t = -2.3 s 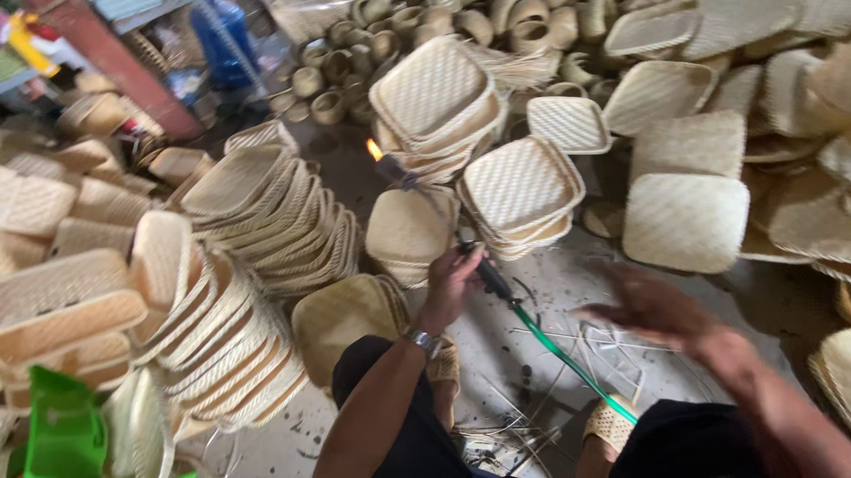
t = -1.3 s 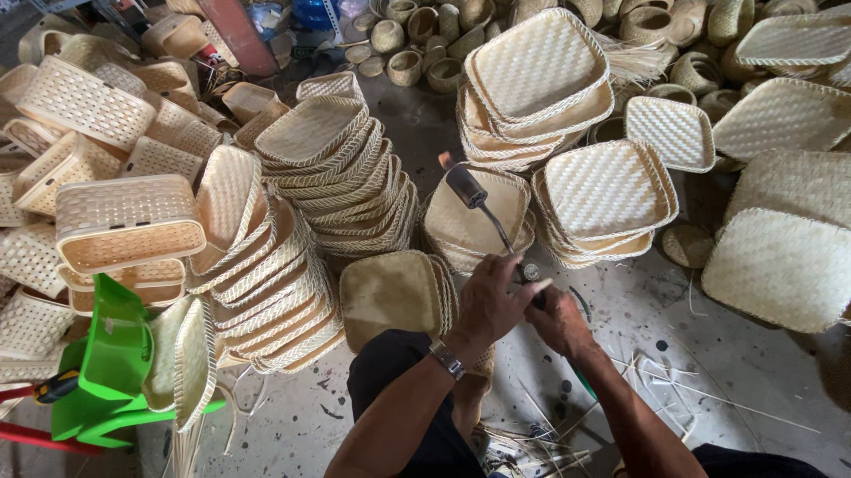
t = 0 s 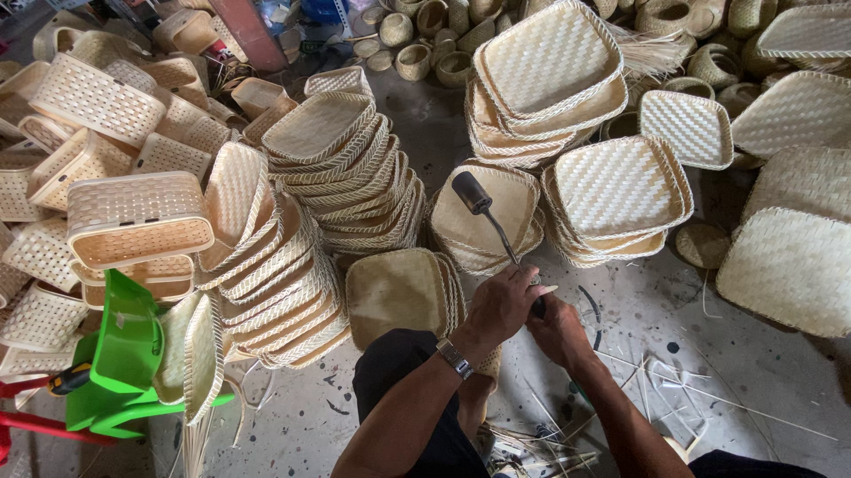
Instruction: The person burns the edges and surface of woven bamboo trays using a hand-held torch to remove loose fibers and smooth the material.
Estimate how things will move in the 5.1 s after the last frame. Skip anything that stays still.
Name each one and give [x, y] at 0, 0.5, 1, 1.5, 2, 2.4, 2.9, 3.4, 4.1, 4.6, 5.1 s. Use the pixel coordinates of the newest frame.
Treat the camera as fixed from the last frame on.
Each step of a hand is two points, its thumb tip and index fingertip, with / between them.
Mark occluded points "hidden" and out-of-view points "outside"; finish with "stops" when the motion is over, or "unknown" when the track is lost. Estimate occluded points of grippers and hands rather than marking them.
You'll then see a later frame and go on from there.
gas torch with green hose: [511, 252] [510, 252] [512, 251] [512, 250] [509, 249] [509, 249] [508, 248] [517, 247] [520, 251] [539, 257] [573, 268]
left hand: [542, 287]/[534, 270] [542, 286]/[534, 269] [548, 293]/[531, 253] [546, 294]/[537, 255] [542, 287]/[534, 267] [542, 286]/[533, 267] [545, 289]/[534, 261] [366, 288]/[365, 286] [386, 347]/[381, 366] [374, 341]/[371, 336] [356, 335]/[354, 344]
right hand: [525, 313]/[533, 307] [525, 312]/[535, 308] [529, 314]/[531, 313] [533, 316]/[533, 305] [526, 313]/[536, 307] [524, 312]/[536, 307] [529, 312]/[535, 307] [529, 308]/[543, 305] [531, 311]/[541, 298] [554, 323]/[568, 322] [581, 327]/[588, 331]

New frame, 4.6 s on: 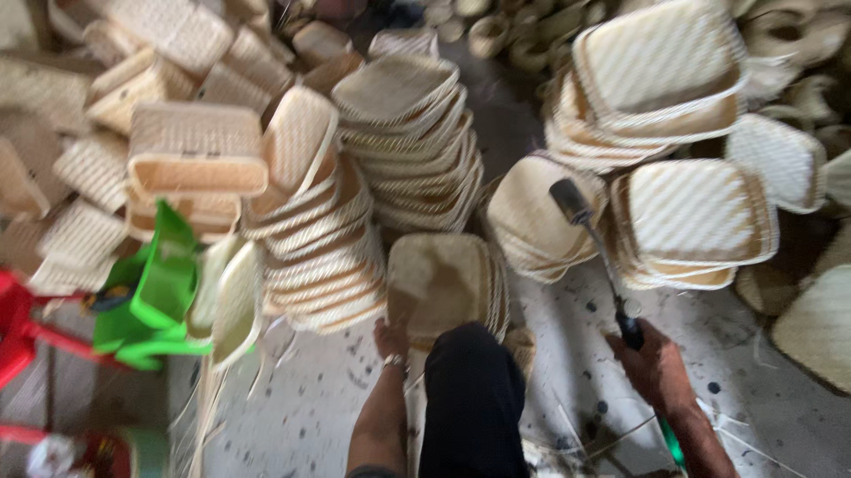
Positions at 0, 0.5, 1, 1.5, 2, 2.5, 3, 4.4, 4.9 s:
gas torch with green hose: [608, 268] [642, 288] [648, 287] [632, 278] [652, 284] [675, 271] [706, 245] [701, 232] [691, 216]
square woven bamboo tray: [437, 285] [436, 284] [446, 268] [532, 129] [542, 118] [557, 141] [567, 168] [572, 194] [583, 193]
left hand: [404, 316]/[402, 309] [388, 305]/[384, 314] [395, 303]/[389, 297] [473, 189]/[470, 198] [474, 172]/[472, 161] [484, 183]/[471, 170] [489, 193]/[486, 186] [490, 205]/[485, 194] [497, 214]/[493, 205]
right hand: [611, 341]/[624, 343] [638, 350]/[643, 356] [641, 352]/[649, 362] [651, 347]/[654, 341] [668, 347]/[673, 329] [693, 333]/[702, 320] [714, 310]/[728, 295] [717, 298]/[708, 285] [678, 283]/[689, 276]

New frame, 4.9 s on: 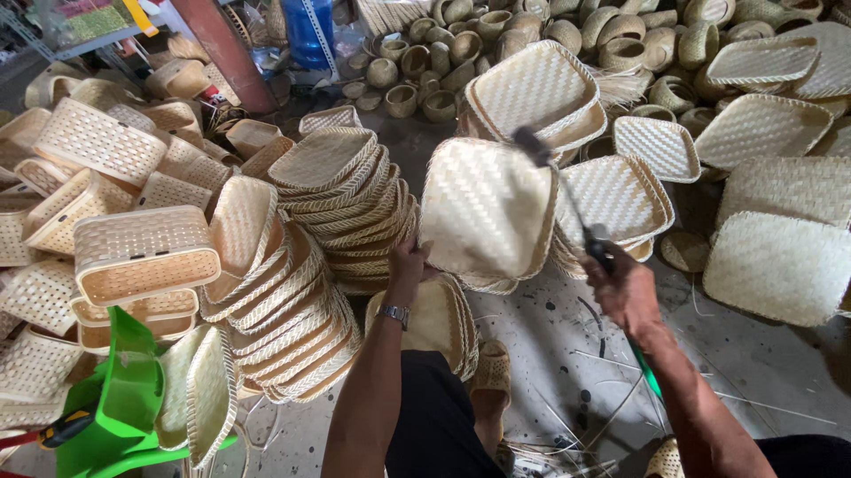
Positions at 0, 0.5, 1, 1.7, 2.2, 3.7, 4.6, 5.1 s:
gas torch with green hose: [574, 206] [645, 185] [643, 197] [650, 191] [551, 276] [587, 243] [634, 211] [625, 220]
square woven bamboo tray: [487, 208] [522, 190] [560, 298] [542, 276] [474, 200] [456, 218] [514, 273] [540, 294]
left hand: [430, 245]/[426, 238] [467, 255]/[464, 255] [476, 246]/[466, 227] [479, 241]/[485, 245] [416, 214]/[425, 217] [397, 220]/[401, 219] [451, 236]/[457, 235] [507, 255]/[512, 245]
right hand: [582, 261]/[591, 254] [604, 238]/[612, 244] [644, 265]/[651, 263] [661, 250]/[665, 244] [596, 313]/[587, 308] [619, 291]/[612, 282] [620, 277]/[629, 284] [598, 285]/[608, 288]

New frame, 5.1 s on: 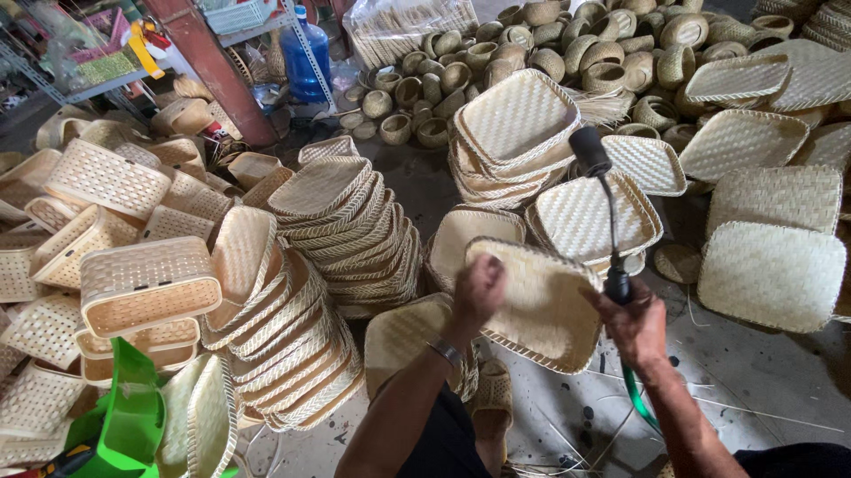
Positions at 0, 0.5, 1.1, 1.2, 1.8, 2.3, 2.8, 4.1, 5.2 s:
gas torch with green hose: [613, 228] [579, 259] [559, 265] [581, 255] [561, 255] [561, 257] [551, 245] [584, 239] [550, 297]
square woven bamboo tray: [535, 304] [496, 265] [486, 248] [489, 246] [481, 238] [475, 230] [469, 228] [474, 230] [434, 223]
left hand: [501, 267]/[505, 257] [501, 273]/[498, 277] [450, 251]/[452, 237] [438, 250]/[448, 246] [429, 242]/[443, 243] [420, 238]/[433, 231] [414, 236]/[421, 232] [419, 240]/[430, 242] [391, 231]/[397, 219]
right hand: [591, 293]/[601, 296] [582, 325]/[590, 313] [600, 306]/[594, 323] [606, 299]/[606, 325] [599, 304]/[592, 308] [594, 298]/[590, 306] [580, 291]/[572, 292] [616, 280]/[618, 305] [611, 331]/[599, 319]

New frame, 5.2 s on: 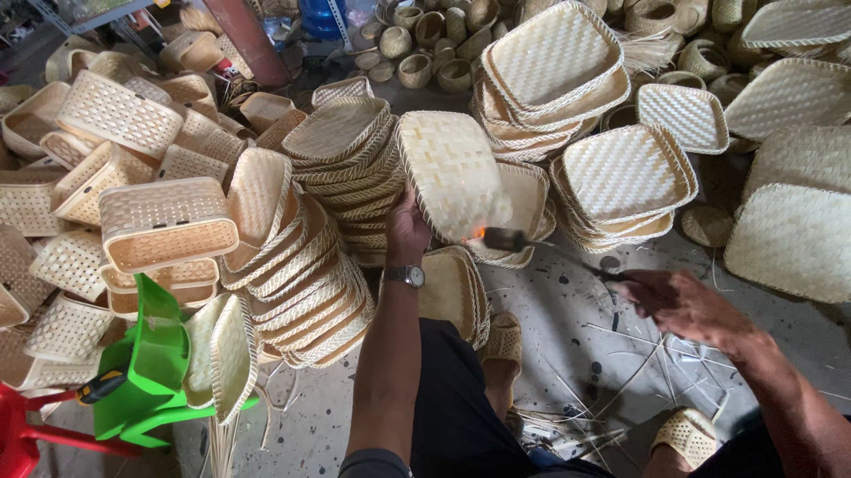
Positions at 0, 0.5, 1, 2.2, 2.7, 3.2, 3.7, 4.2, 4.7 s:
gas torch with green hose: [569, 260] [665, 191] outside [782, 197] [717, 205] [722, 209] [726, 209] [721, 205] [713, 213]
square woven bamboo tray: [455, 177] [502, 213] [550, 331] [771, 163] stops
left hand: [408, 185]/[414, 173] [488, 212]/[493, 204] [580, 316]/[581, 301] [797, 263]/[800, 217] [750, 267]/[758, 234] [756, 268]/[761, 240] [760, 266]/[767, 237] [750, 266]/[753, 233] [477, 207]/[448, 207]
right hand: [631, 297]/[619, 284] [724, 236]/[700, 244] outside [750, 290]/[762, 293] [707, 293]/[724, 291] [711, 296]/[727, 291] [715, 295]/[728, 292] [714, 289]/[729, 285] [706, 278]/[723, 290]

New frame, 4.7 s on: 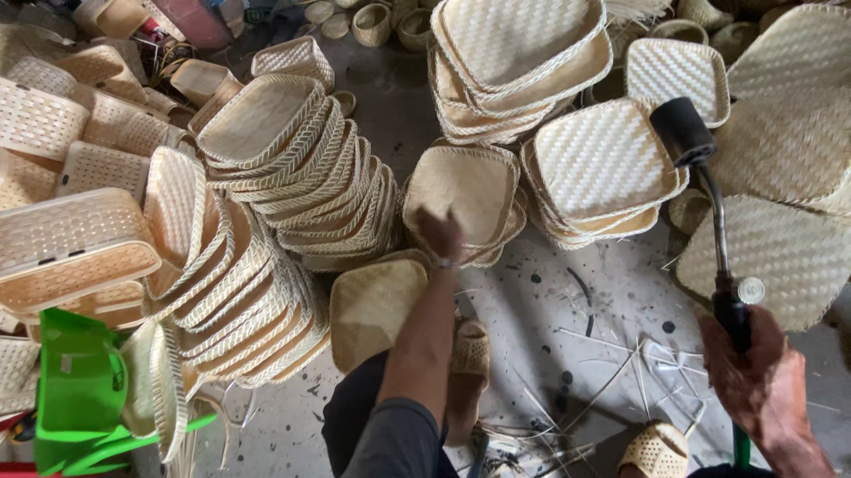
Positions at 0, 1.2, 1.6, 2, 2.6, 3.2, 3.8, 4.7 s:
gas torch with green hose: [719, 239] [579, 295] [576, 313] [614, 293] [638, 272] [639, 252] [562, 243] [645, 233]
square woven bamboo tray: [461, 195] [440, 159] [443, 151] [455, 158] [457, 175] [465, 199] [485, 229] [491, 180]
left hand: [448, 202]/[415, 202] [375, 189]/[370, 182] [371, 191]/[353, 174] [375, 191]/[356, 174] [372, 197]/[358, 178] [385, 201]/[372, 179] [409, 212]/[401, 190] [409, 220]/[398, 200]
right hand: [703, 323]/[722, 334] [618, 369]/[621, 344] [620, 380]/[626, 362] [637, 369]/[647, 343] [672, 342]/[675, 319] [672, 330]/[674, 310] [611, 317]/[603, 293] [615, 317]/[624, 318]

